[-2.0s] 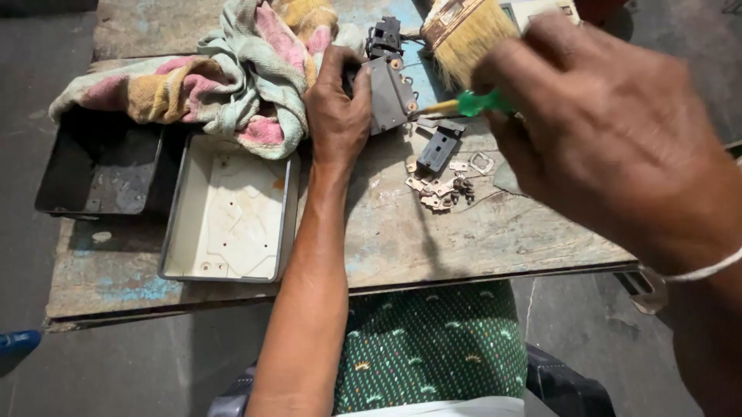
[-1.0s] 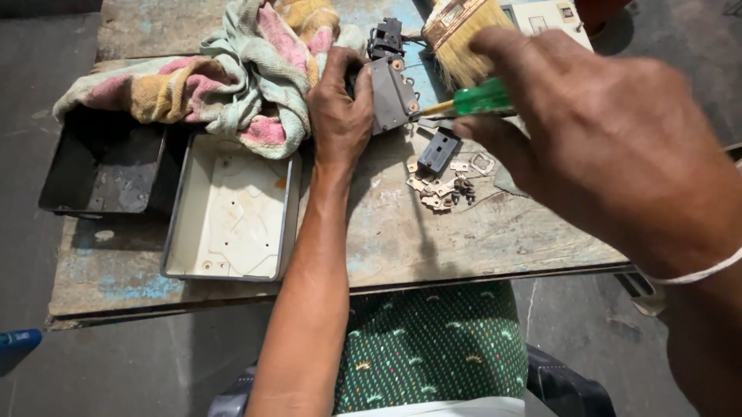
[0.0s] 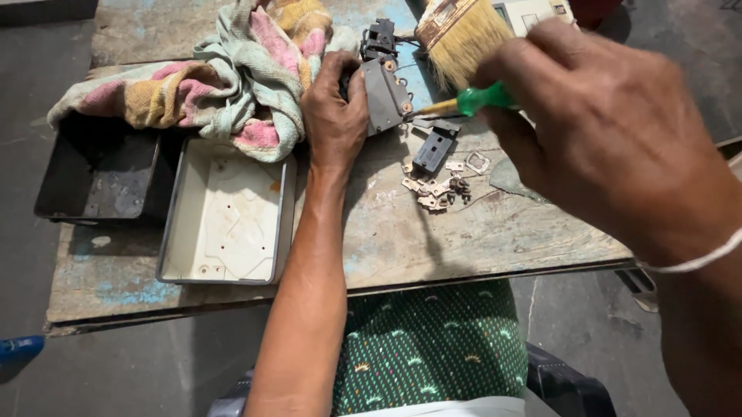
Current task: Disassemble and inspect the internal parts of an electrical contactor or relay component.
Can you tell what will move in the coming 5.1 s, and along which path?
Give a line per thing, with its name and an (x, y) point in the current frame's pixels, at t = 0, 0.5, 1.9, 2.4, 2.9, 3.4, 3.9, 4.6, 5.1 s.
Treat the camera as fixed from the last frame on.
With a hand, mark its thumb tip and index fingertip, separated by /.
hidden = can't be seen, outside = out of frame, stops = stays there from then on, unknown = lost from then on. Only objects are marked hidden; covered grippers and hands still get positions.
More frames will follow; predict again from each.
green-handled screwdriver: (466, 103) (530, 90) (495, 141) stops
left hand: (355, 72)/(361, 63) (358, 70)/(360, 59) (357, 65)/(356, 55) (363, 66)/(358, 47) (360, 83)/(361, 74) (376, 184)/(384, 178) (381, 150)/(382, 131) (384, 133)/(382, 130) (390, 137)/(390, 118)
right hand: (485, 116)/(497, 74) (572, 86)/(585, 72) (405, 114)/(415, 118) (399, 108)/(416, 118) (400, 109)/(419, 116) (401, 110)/(422, 118) (403, 108)/(423, 120) (401, 111)/(423, 117) (408, 110)/(425, 117)

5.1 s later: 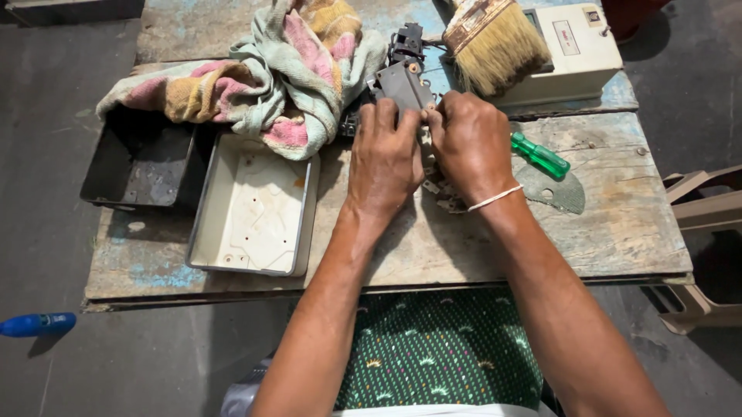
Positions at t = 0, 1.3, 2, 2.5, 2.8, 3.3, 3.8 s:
left hand: (411, 137)/(412, 118) (408, 131)/(401, 122) (408, 136)/(404, 123) (409, 138)/(406, 123) (409, 130)/(401, 124) (404, 139)/(402, 131) (404, 151)/(401, 144)
right hand: (430, 111)/(445, 118) (426, 112)/(444, 115) (433, 111)/(443, 117) (401, 216)/(419, 210) (425, 162)/(434, 164) (397, 65)/(415, 57) (412, 68)/(426, 66)

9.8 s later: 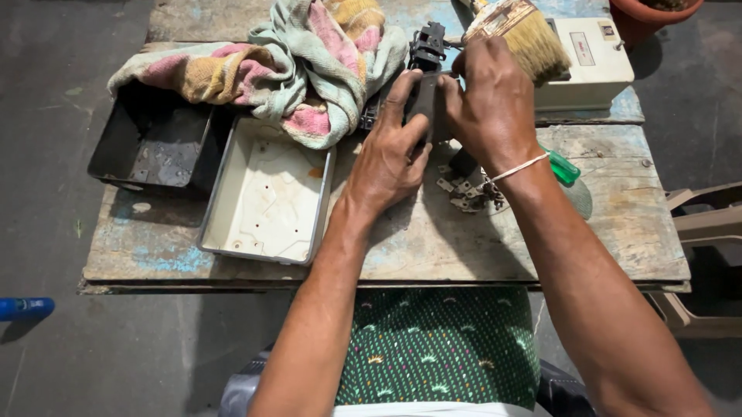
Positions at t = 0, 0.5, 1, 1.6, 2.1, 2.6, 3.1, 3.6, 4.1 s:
left hand: (431, 141)/(422, 137) (431, 141)/(422, 138) (428, 145)/(423, 135) (424, 141)/(420, 128) (430, 134)/(422, 118) (429, 131)/(422, 111) (425, 126)/(421, 104) (429, 124)/(422, 109) (429, 126)/(418, 119)
right hand: (448, 74)/(464, 66) (447, 78)/(464, 73) (448, 78)/(464, 73) (449, 77)/(462, 78) (445, 76)/(465, 77) (443, 72)/(458, 72) (441, 73)/(454, 74) (452, 102)/(466, 111) (436, 181)/(443, 174)

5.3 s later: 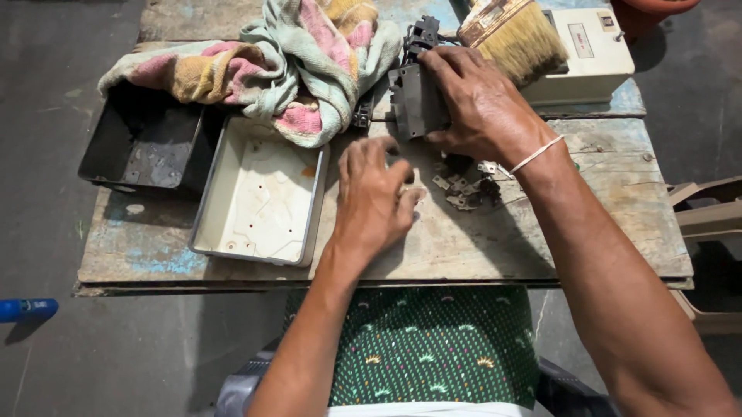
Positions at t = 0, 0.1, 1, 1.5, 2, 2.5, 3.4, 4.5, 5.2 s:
grey contactor cover: (421, 101) (419, 98) (471, 62) (457, 134) (449, 165) (488, 138) (488, 165) (488, 165) hidden
black contactor body with coil: (398, 97) (396, 94) (427, 92) (399, 72) (414, 87) (419, 91) (438, 112) (441, 118) (440, 101)
laminated iron core: hidden hidden (427, 92) (400, 70) (417, 84) (423, 87) (448, 108) (452, 116) (442, 96)
left hand: (415, 192)/(403, 181) (394, 154)/(396, 123) (412, 126)/(403, 44) (407, 108)/(364, 33) (417, 121)/(389, 45) (423, 127)/(396, 50) (442, 151)/(426, 61) (445, 157)/(441, 114) (439, 145)/(430, 93)
right hand: (431, 146)/(426, 51) (432, 147)/(428, 51) (459, 110)/(465, 31) (460, 188)/(472, 97) (452, 213)/(466, 129) (481, 178)/(526, 110) (456, 152)/(458, 63) (459, 155)/(449, 76) (462, 92)/(436, 92)

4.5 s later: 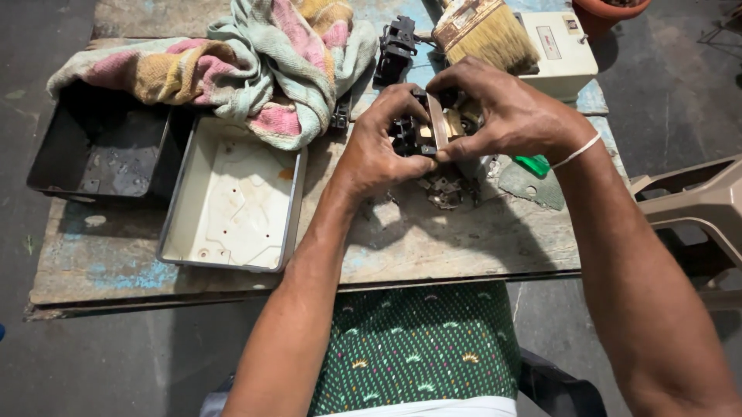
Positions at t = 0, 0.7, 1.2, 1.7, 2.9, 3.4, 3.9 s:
black contactor body with coil: (427, 124) (426, 107) (439, 102) (431, 111) (414, 124) (420, 124) (420, 127)
laminated iron core: (437, 122) (428, 102) (442, 95) (435, 109) (427, 120) (437, 120) (440, 124)
left hand: (431, 162)/(427, 119) (426, 150)/(416, 99) (425, 123)/(398, 46) (418, 113)/(423, 74) (412, 121)/(414, 85) (419, 122)/(420, 84) (421, 128)/(424, 88)
right hand: (445, 160)/(433, 82) (447, 98)/(421, 99) (459, 91)/(439, 94) (456, 106)/(443, 77) (434, 166)/(425, 68) (448, 161)/(442, 81) (451, 169)/(445, 76)

